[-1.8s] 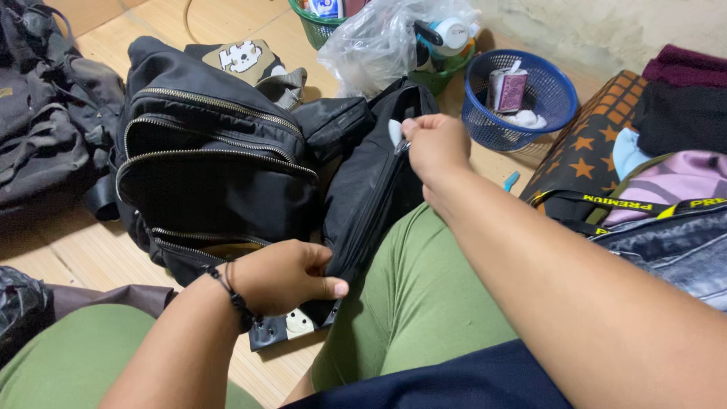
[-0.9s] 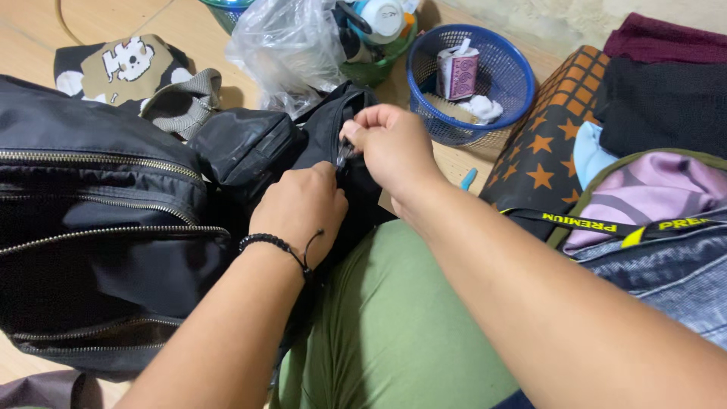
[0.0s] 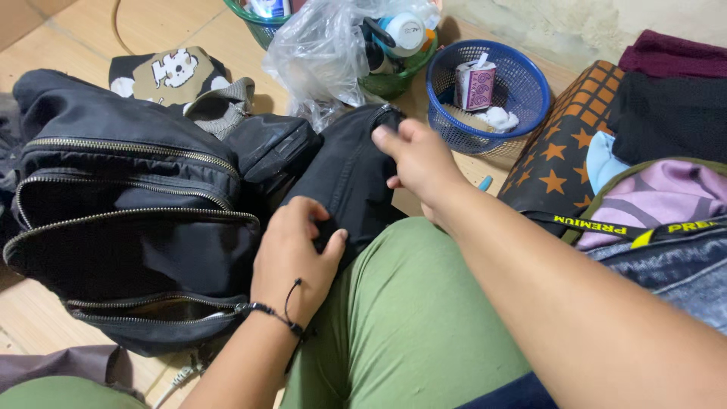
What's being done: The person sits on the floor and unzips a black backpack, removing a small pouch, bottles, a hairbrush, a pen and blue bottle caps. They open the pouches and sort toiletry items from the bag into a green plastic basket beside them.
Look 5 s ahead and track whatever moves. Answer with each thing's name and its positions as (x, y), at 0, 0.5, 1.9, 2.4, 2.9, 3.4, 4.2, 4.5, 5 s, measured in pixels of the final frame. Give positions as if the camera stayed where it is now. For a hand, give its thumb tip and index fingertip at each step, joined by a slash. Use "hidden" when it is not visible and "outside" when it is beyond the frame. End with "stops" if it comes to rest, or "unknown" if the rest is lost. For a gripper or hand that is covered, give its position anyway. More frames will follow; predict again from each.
black waist bag: (344, 182) (444, 170) (340, 157) (336, 159) (352, 157) (353, 142) (389, 168) (370, 160) (382, 160)
left hand: (344, 232)/(319, 214) (331, 259)/(307, 247) (435, 185)/(431, 169) (444, 188)/(438, 176) (436, 161)/(441, 145) (437, 126)/(436, 121) (353, 116)/(344, 92) (329, 144)/(327, 129) (327, 183)/(322, 170)
right hand: (375, 129)/(377, 145) (566, 131)/(574, 155) (442, 179)/(443, 183) (450, 173)/(448, 182) (457, 151)/(460, 132) (456, 163)/(454, 137) (438, 106)/(450, 86) (381, 165)/(406, 159) (415, 186)/(470, 163)

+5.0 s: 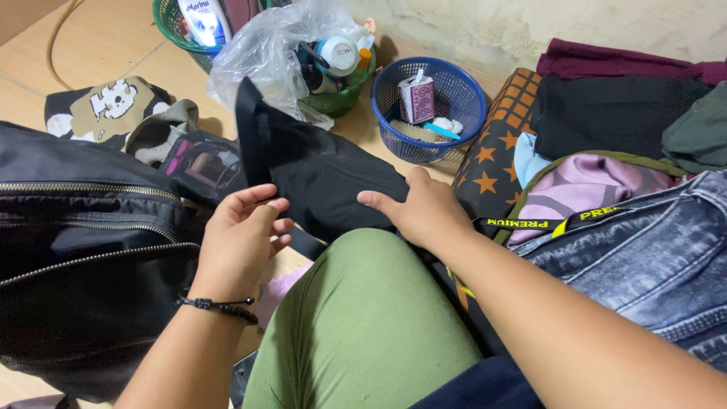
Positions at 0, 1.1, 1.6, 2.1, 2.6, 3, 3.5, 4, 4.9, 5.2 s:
black waist bag: (329, 176) (333, 215) stops
black backpack with metal zippers: (91, 250) (91, 250) (94, 253) (97, 258) (109, 258) (103, 254) (119, 247) (111, 247) (74, 262) (90, 256)
left hand: (275, 204)/(271, 191) (59, 382)/(57, 356) (96, 359)/(82, 345) (34, 340)/outside outside (117, 359)/(125, 348) (134, 402)/(139, 365) (162, 378)/(151, 357) (134, 364)/(112, 348) (148, 353)/(141, 344)
right hand: (362, 199)/(414, 172) (165, 408)/(156, 380) (169, 325)/(128, 271) outside/(155, 406) (174, 307)/(165, 275) (168, 369)/(171, 363) (212, 353)/(188, 345) (207, 336)/(194, 296) (128, 371)/(137, 330) (140, 336)/(153, 322)

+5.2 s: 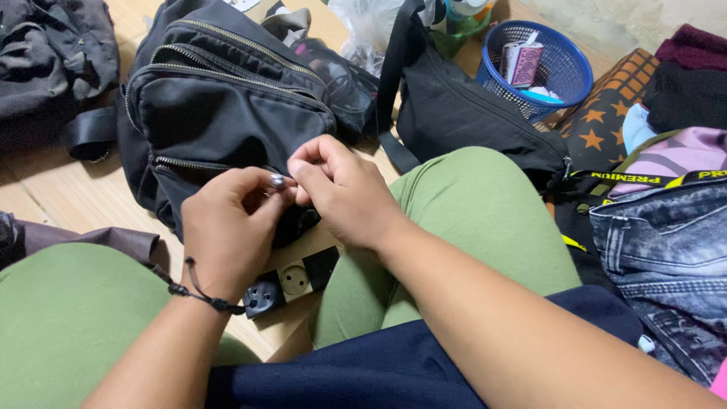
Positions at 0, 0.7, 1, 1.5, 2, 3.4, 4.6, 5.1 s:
black backpack with metal zippers: (227, 114) (230, 123) (230, 124) (231, 126) (222, 106) (221, 118) (235, 124) (244, 123)
left hand: (285, 188)/(279, 180) (223, 178)/(213, 191) (156, 168)/(154, 184) (149, 175)/(130, 164) (267, 210)/(270, 125) (272, 150)/(251, 153) (256, 138)/(246, 151) (257, 121)/(265, 134)
right hand: (291, 166)/(293, 165) (312, 214)/(320, 201) (329, 204)/(335, 192) (332, 166)/(335, 114) (299, 192)/(291, 191) (286, 177)/(284, 186) (293, 195)/(314, 193) (344, 124)/(349, 132)

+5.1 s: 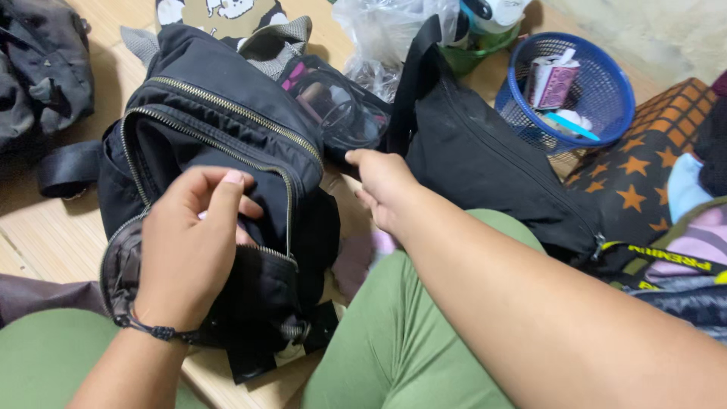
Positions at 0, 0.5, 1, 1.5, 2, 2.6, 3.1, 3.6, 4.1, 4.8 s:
black backpack with metal zippers: (222, 176) (235, 177) (202, 187) (208, 231) (219, 221) (220, 223) (229, 220) (229, 228) (199, 211) (208, 218)
left hand: (238, 175)/(250, 185) (185, 107)/(177, 127) (240, 201)/(232, 201) (160, 237)/(167, 229) (131, 232)/(133, 219) (146, 193)/(130, 193) (188, 170)/(164, 164) (202, 163)/(184, 150) (69, 124)/(42, 119) (216, 165)/(175, 192)
right hand: (349, 152)/(355, 156) (362, 158)/(368, 156) (183, 144)/(159, 109) (179, 178)/(193, 179) (189, 169)/(203, 168) (182, 108)/(198, 133) (241, 129)/(244, 150) (289, 117)/(288, 127) (306, 180)/(309, 197) (288, 184)/(283, 201)

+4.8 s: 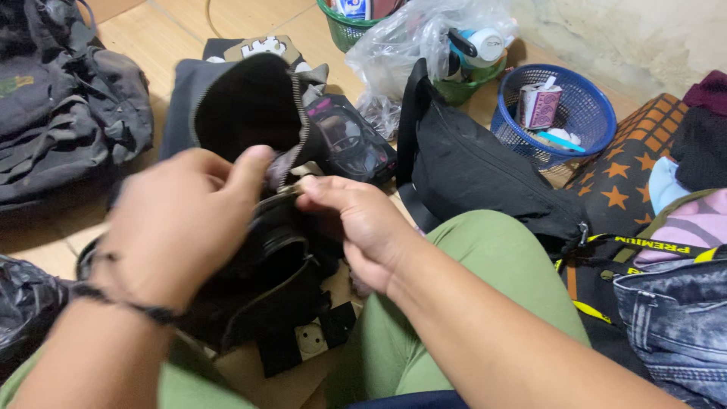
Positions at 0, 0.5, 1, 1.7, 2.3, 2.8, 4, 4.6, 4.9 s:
black backpack with metal zippers: (244, 210) (229, 200) (236, 205) (227, 205) (248, 203) (251, 241) (251, 232) (221, 250) (243, 233)
black see-through cosmetic pouch: (346, 139) (346, 139) (356, 141) (355, 138) (323, 68) (230, 181) (246, 169) (273, 224) (255, 197)
left hand: (252, 167)/(218, 193) (264, 154)/(251, 173) (265, 188)/(256, 200) (274, 200)/(266, 213) (261, 218)/(233, 171) (226, 258)/(226, 254) (144, 190)/(148, 189) (94, 229)/(86, 205) (172, 203)/(83, 154)
right hand: (307, 181)/(303, 197) (313, 218)/(323, 233) (370, 151)/(364, 162) (352, 130)/(337, 138) (375, 54)/(352, 46) (251, 203)/(262, 133) (253, 200)/(271, 129) (308, 239)/(288, 209) (267, 218)/(280, 171)

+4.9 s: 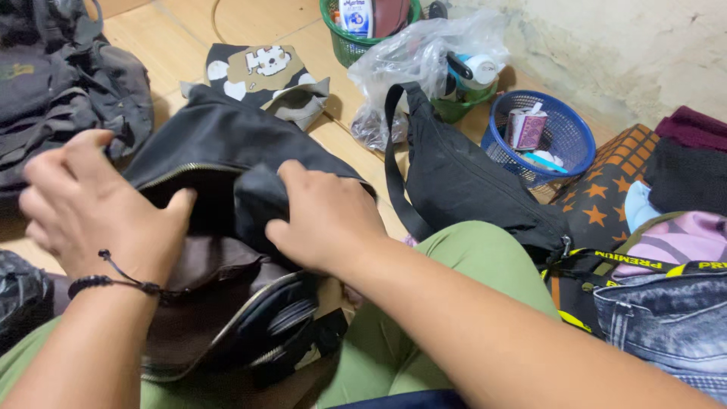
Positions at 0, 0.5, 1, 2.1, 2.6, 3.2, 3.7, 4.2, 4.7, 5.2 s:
black waist bag: (468, 182) (468, 182) (468, 182) (468, 182) (468, 182) (453, 189) (443, 185) (510, 116) (559, 111) (569, 123)
black backpack with metal zippers: (239, 239) (238, 238) (253, 244) (254, 233) (284, 183) stops
black see-through cosmetic pouch: (264, 204) (311, 194) (321, 224) (323, 230) (307, 222) (289, 213) (289, 213) (289, 213) (289, 213) hidden
left hand: (177, 206)/(95, 154) (150, 243)/(140, 241) (252, 206)/(268, 194) (264, 169)/(255, 134) (414, 115)/(416, 89) (415, 153)/(427, 122) (414, 161)/(374, 147) (471, 143)/(405, 148) (491, 164)/(463, 149) (393, 143)/(379, 131)
right hand: (275, 225)/(289, 181) (323, 210)/(344, 182) (320, 211)/(334, 146) (330, 194)/(348, 150) (470, 163)/(480, 132) (412, 145)/(436, 120) (446, 163)/(458, 153) (559, 89)/(562, 98) (572, 127)/(575, 119) (414, 118)/(412, 100)

